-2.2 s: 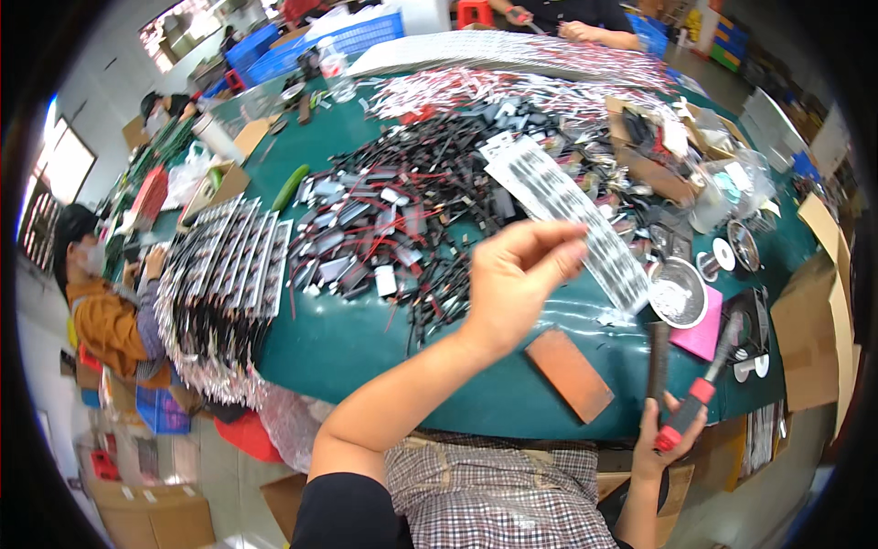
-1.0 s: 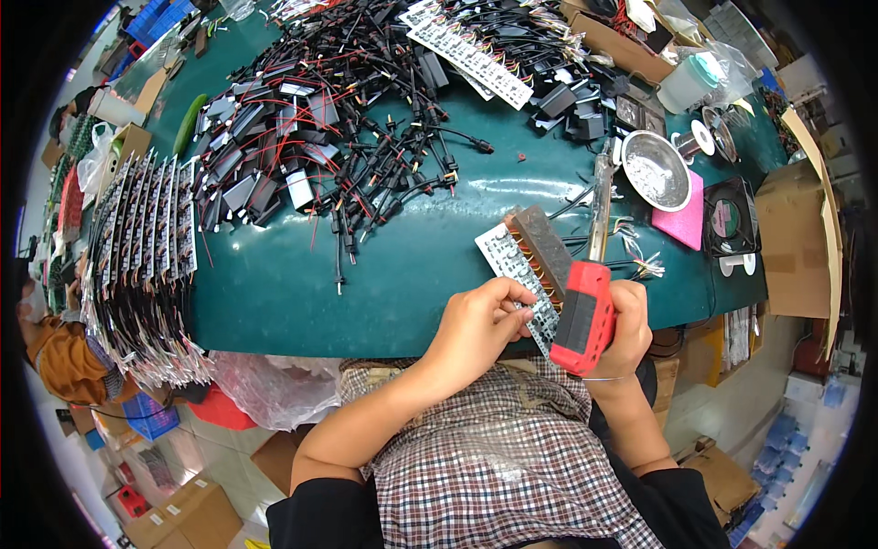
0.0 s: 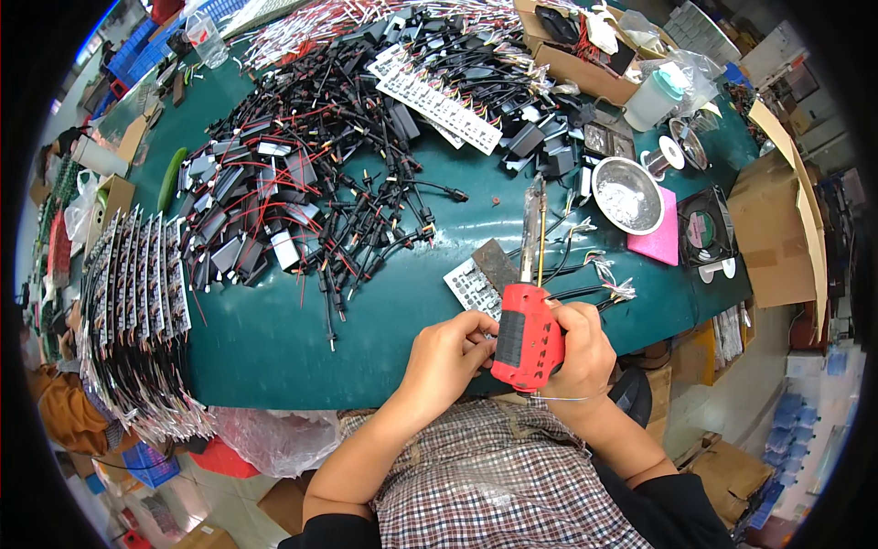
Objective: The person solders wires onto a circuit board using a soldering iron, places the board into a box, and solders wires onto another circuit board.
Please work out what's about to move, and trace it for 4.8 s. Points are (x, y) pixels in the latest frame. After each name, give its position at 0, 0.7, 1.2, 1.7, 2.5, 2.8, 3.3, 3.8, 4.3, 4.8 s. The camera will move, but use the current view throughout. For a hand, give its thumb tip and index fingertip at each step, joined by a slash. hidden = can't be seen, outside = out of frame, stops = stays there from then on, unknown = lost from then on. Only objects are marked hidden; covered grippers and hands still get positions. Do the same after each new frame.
red soldering gun: (528, 318) (525, 309) (610, 331) (636, 318) (686, 322) (681, 331) (616, 308) (594, 324) (631, 332) (613, 325)
short black connector cable: hidden hidden (404, 269) (371, 258) (351, 305) (424, 299) (483, 348) (502, 387) (512, 392) (505, 363)
left hand: (490, 341)/(492, 330) (485, 340)/(491, 324) (385, 283)/(381, 278) (364, 274)/(361, 262) (370, 287)/(357, 282) (413, 308)/(409, 275) (480, 341)/(487, 346) (496, 387)/(500, 386) (509, 399)/(510, 376) (499, 371)/(501, 360)
right hand: (530, 337)/(554, 307) (531, 334)/(553, 302) (578, 353)/(609, 332) (618, 324)/(637, 318) (637, 351)/(660, 324) (621, 369)/(643, 335) (544, 370)/(568, 316) (519, 387)/(539, 339) (531, 389)/(567, 345) (527, 375)/(555, 334)

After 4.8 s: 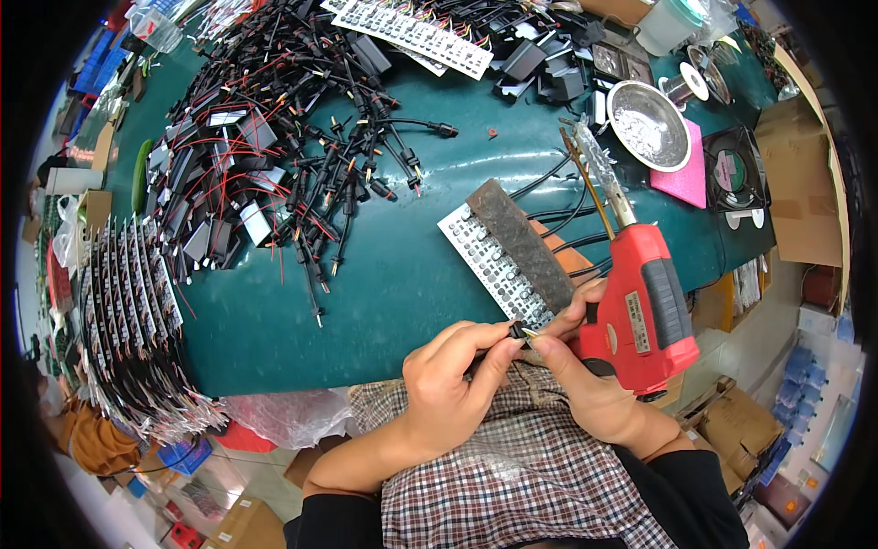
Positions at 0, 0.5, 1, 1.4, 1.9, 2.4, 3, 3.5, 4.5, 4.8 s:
red soldering gun: (641, 288) (620, 282) (624, 287) (613, 296) (612, 303) (620, 333) (600, 329) (602, 325) (616, 326) (620, 325)
short black connector cable: (513, 332) (502, 325) (492, 312) (485, 306) (465, 285) (429, 254) stops
left hand: (507, 340)/(509, 327) (501, 330)/(497, 310) (494, 322)/(485, 299) (483, 314)/(477, 294) (466, 291)/(459, 269) (435, 255)/(426, 241) stops
right hand: (539, 345)/(572, 299) (530, 327)/(532, 308) (531, 335)/(556, 290) (527, 357)/(540, 303) (526, 362)/(538, 310) (564, 392)/(560, 360) (553, 388)/(553, 358) (554, 383)/(552, 351) (565, 374)/(582, 366) (566, 375)/(582, 365)

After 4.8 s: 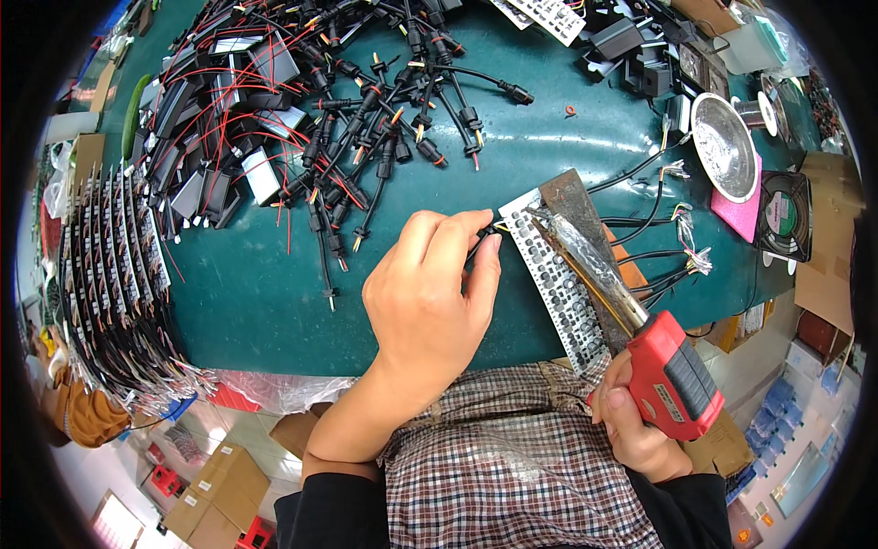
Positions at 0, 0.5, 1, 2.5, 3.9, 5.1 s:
red soldering gun: (663, 354) (663, 358) (654, 360) (648, 362) (656, 360) (647, 367)
right hand: (600, 396)/(615, 386) (605, 398)/(617, 384) (597, 402)/(597, 382) (587, 408)/(590, 384) (604, 402)/(609, 369) (588, 410)/(588, 391)

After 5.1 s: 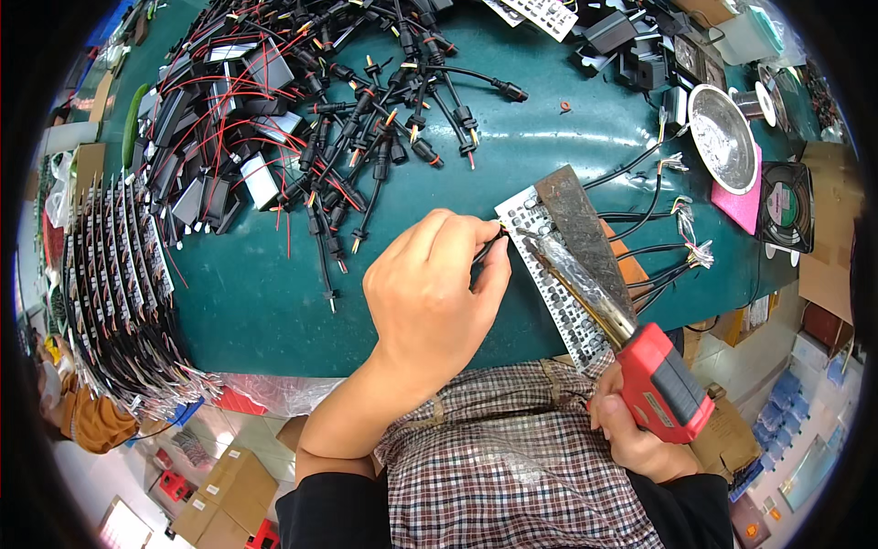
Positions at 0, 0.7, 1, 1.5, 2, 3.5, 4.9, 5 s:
red soldering gun: (650, 362) (657, 361) (662, 359) (665, 361) (664, 362) (649, 380) stops
short black connector cable: (486, 246) (482, 247) (471, 254) (469, 238) (483, 235) hidden hidden hidden
left hand: (492, 239)/(485, 234) (493, 240)/(485, 233) (483, 244)/(478, 225) (474, 241)/(479, 218) (471, 237)/(481, 222) (495, 264)/(511, 241) stops
right hand: (591, 407)/(591, 388) (601, 399)/(614, 398) (605, 397)/(617, 391) (609, 398)/(620, 388) (607, 402)/(618, 390) (594, 419)/(599, 400) stops

